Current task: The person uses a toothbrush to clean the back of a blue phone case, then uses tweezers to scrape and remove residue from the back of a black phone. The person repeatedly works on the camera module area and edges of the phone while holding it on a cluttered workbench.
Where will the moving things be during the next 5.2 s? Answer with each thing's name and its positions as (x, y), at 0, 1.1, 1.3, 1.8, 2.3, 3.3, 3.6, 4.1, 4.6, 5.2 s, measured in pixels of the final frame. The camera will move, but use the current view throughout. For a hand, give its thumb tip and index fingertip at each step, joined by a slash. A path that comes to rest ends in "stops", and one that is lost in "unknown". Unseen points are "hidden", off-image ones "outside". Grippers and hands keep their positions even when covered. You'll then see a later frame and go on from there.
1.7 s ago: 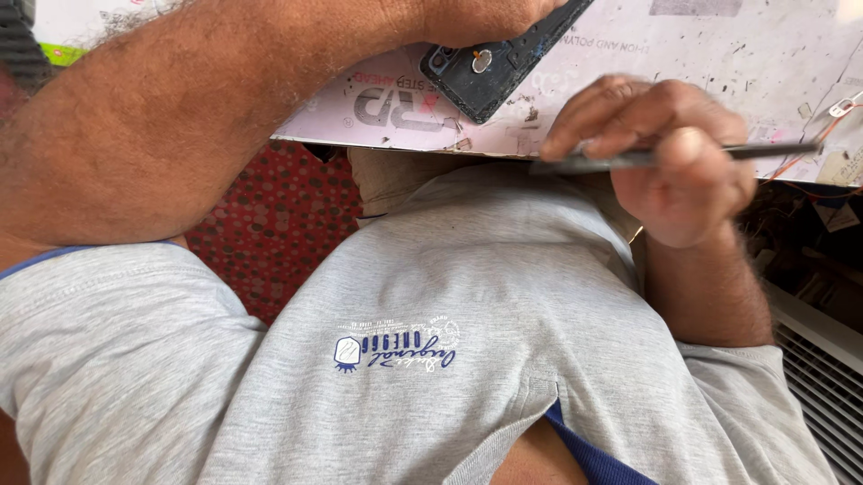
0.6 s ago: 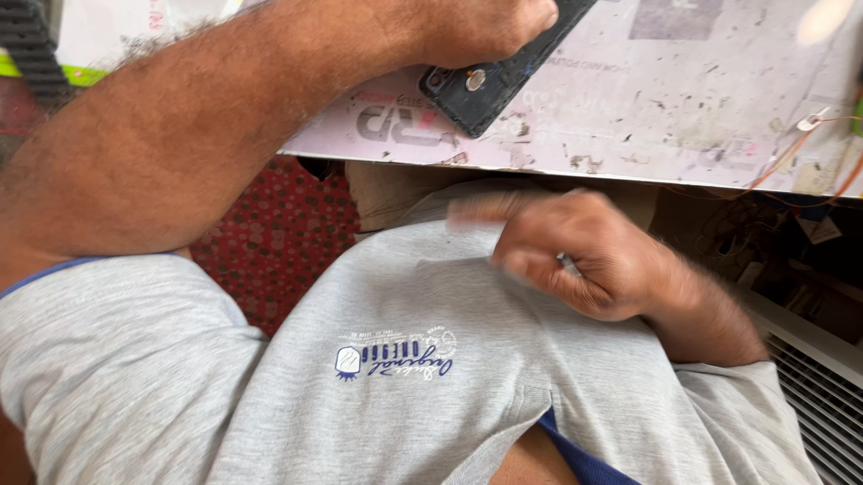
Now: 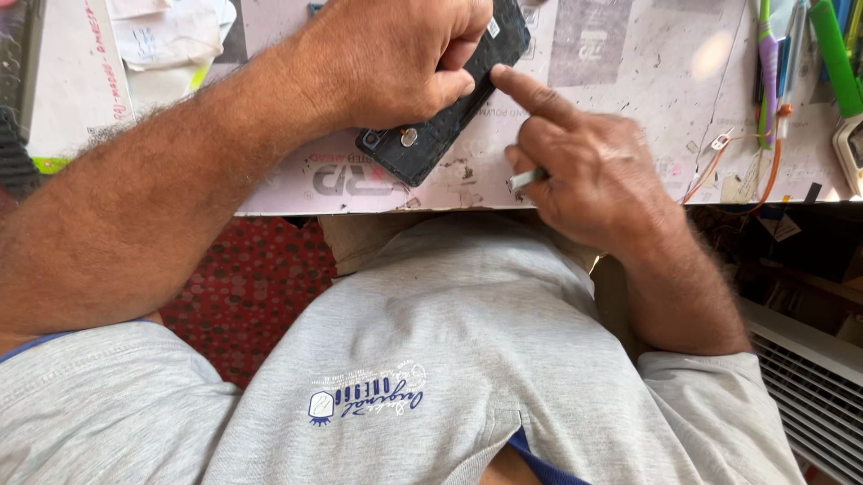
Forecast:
black phone back cover: (452, 105) (450, 101) (439, 123) (426, 219) (411, 130) (413, 134) (417, 132) stops
black metal tweezers: (531, 176) (696, 121) (627, 162) (575, 246) (561, 157) (574, 146) (574, 144) (578, 147) (584, 140) (600, 136)
left hand: (463, 80)/(447, 64) (458, 91)/(462, 61) (455, 117)/(471, 92) (454, 205)/(449, 184) (462, 91)/(444, 77) (468, 97)/(452, 75) (465, 93)/(449, 77) (465, 93)/(455, 75) (466, 92)/(454, 75) (472, 107)/(460, 75)
right hand: (525, 137)/(542, 151) (690, 89)/(633, 94) (598, 128)/(581, 132) (540, 227)/(539, 215) (516, 126)/(542, 133) (532, 108)/(549, 122) (533, 115)/(556, 128) (527, 118)/(555, 126) (542, 104)/(567, 114) (551, 104)/(572, 114)

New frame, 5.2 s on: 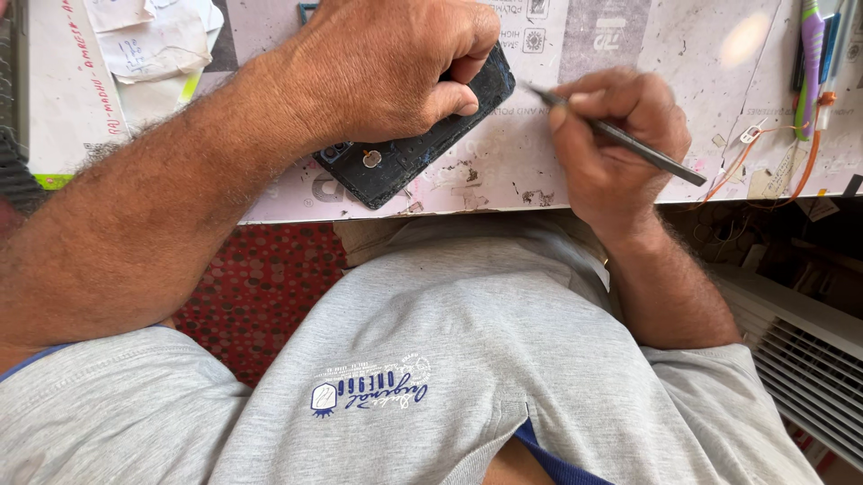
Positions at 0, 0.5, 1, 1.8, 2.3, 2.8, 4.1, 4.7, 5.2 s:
black phone back cover: (421, 135) (421, 131) (423, 127) (456, 113) (454, 117) (452, 119) (456, 110) stops
black metal tweezers: (614, 135) (611, 127) (619, 135) (599, 147) (601, 143) (590, 161) (621, 133) (586, 128) (526, 108)
left hand: (473, 105)/(459, 70) (472, 103)/(451, 61) (478, 111)/(504, 27) (469, 133)/(490, 88) (463, 141)/(483, 96) (463, 146)/(484, 94) (459, 128)/(500, 72) (459, 121)/(489, 63) (460, 119)/(487, 65)
right hand: (560, 99)/(583, 110) (564, 94)/(593, 105) (569, 107)/(588, 108) (540, 129)/(563, 131) (541, 126)/(558, 133) (541, 129)/(559, 143) (574, 177)/(591, 100) (575, 138)/(574, 118) (536, 109)/(538, 111)

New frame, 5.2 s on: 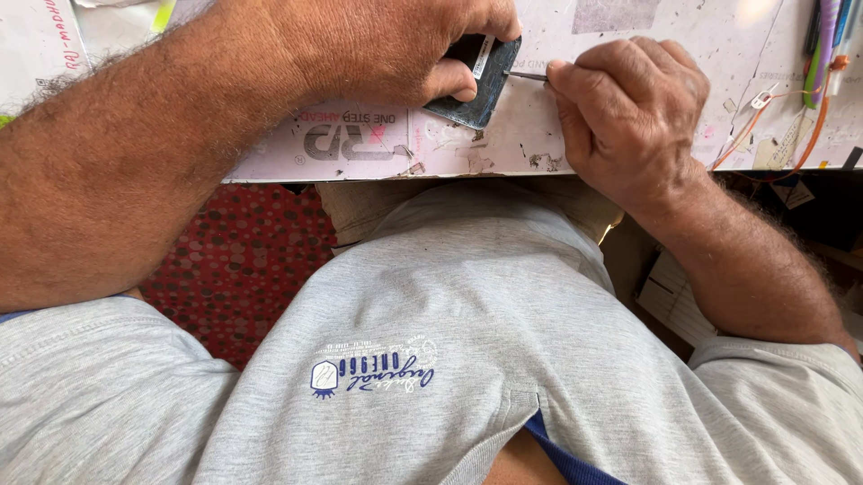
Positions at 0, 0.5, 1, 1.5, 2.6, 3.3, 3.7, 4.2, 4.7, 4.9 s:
black phone back cover: (465, 73) (477, 76) (477, 71) (477, 65) (479, 68) (484, 69) (482, 70) (479, 83) stops
black metal tweezers: (542, 77) (547, 78) (529, 110) (552, 65) (555, 59) (559, 65) (557, 70) (560, 70) (563, 66) (554, 73)
left hand: (472, 88)/(502, 30) (479, 107)/(500, 43) (479, 102)/(501, 38) (479, 103)/(497, 44) (484, 113)/(504, 38) (485, 114)/(508, 34) (483, 119)/(505, 44) stops
right hand: (553, 78)/(555, 79) (558, 84)/(568, 102) (554, 99)/(562, 111) (555, 76)/(564, 88) (577, 64)/(581, 72) (579, 67)/(589, 78) (566, 68)/(582, 77) (571, 63)/(588, 76) (568, 61)/(582, 80) (569, 77)/(583, 88)

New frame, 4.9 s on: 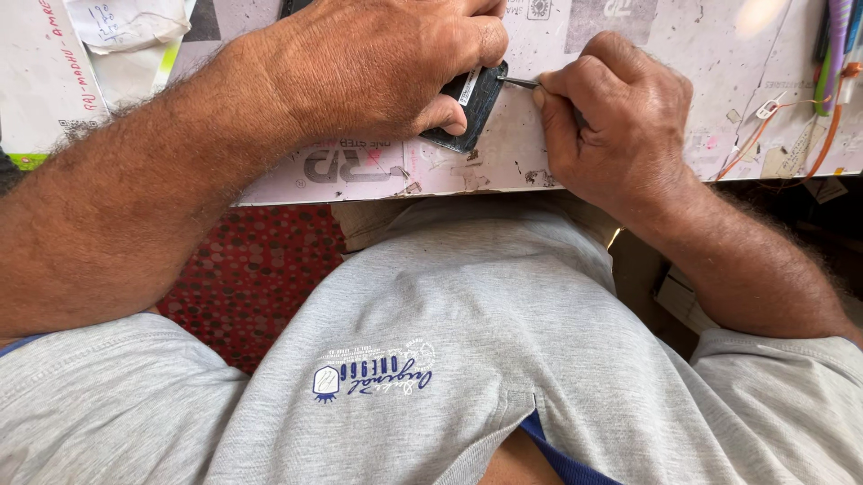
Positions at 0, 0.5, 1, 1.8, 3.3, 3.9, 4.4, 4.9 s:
black phone back cover: (457, 93) (460, 91) (454, 89) (445, 100) (461, 34) stops
black metal tweezers: (534, 85) (540, 84) (531, 78) (518, 121) (525, 105) (491, 89) (494, 91) (481, 96)
left hand: (461, 134)/(486, 60) (468, 135)/(493, 68) (451, 116)/(473, 62) (465, 112)/(498, 79) (469, 56)/(429, 33) (457, 53)/(444, 30) (456, 55)/(447, 29) (451, 52)/(453, 32)
right hand: (549, 89)/(563, 99) (549, 82)/(565, 99) (555, 85)/(565, 97) (536, 117)/(542, 111) (533, 104)/(535, 101) (507, 90)/(510, 93) (511, 88)/(510, 95) (506, 95)/(501, 104)

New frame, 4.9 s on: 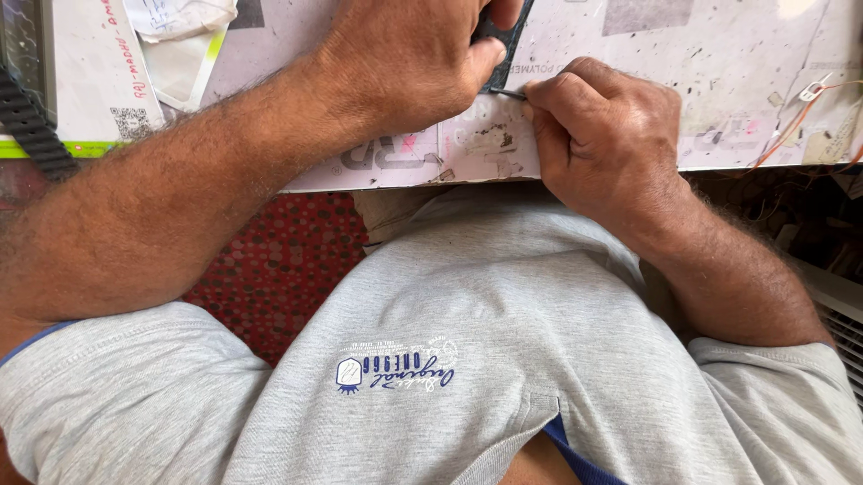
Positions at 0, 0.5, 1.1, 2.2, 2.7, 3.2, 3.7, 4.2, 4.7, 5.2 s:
black phone back cover: (502, 27) (503, 33) (535, 52) (527, 15) stops
black metal tweezers: (520, 94) (595, 67) (622, 176) (643, 79) (635, 89) (638, 95) (629, 102) (631, 91) (637, 93) (643, 83)
left hand: (492, 47)/(497, 27) (496, 58)/(493, 32) (506, 135)/(500, 108) (516, 33)/(524, 4) (514, 36)/(531, 9) (515, 36)/(538, 1) (515, 35)/(531, 12) (512, 40)/(531, 5) (512, 42)/(526, 13) (511, 46)/(521, 16)
right hand: (547, 94)/(541, 103) (587, 90)/(592, 62) (559, 185)/(549, 157) (553, 62)/(588, 69) (545, 72)/(584, 81) (548, 67)/(592, 77) (551, 76)/(588, 83) (548, 73)/(583, 77) (553, 67)/(591, 74) (557, 53)/(596, 62)

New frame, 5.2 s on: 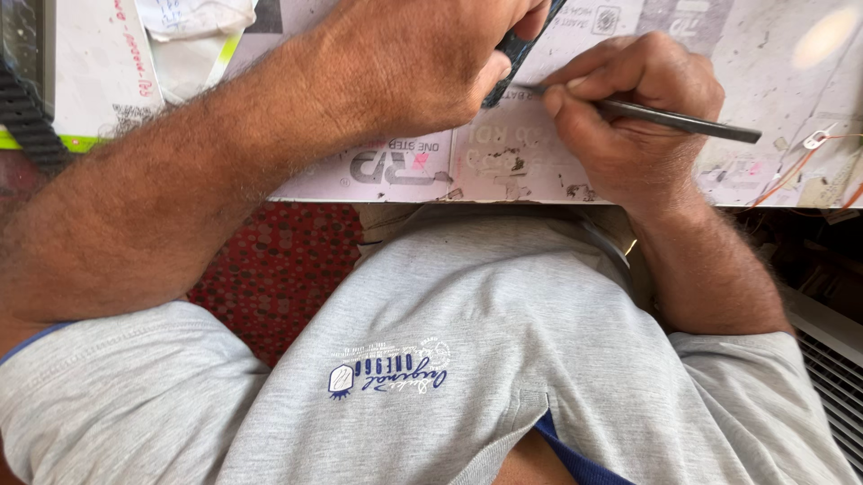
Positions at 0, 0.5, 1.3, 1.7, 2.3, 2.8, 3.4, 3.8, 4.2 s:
black metal tweezers: (634, 112) (628, 117) (628, 118) (626, 117) (623, 117) (618, 119) (619, 121) (626, 121) (615, 121)

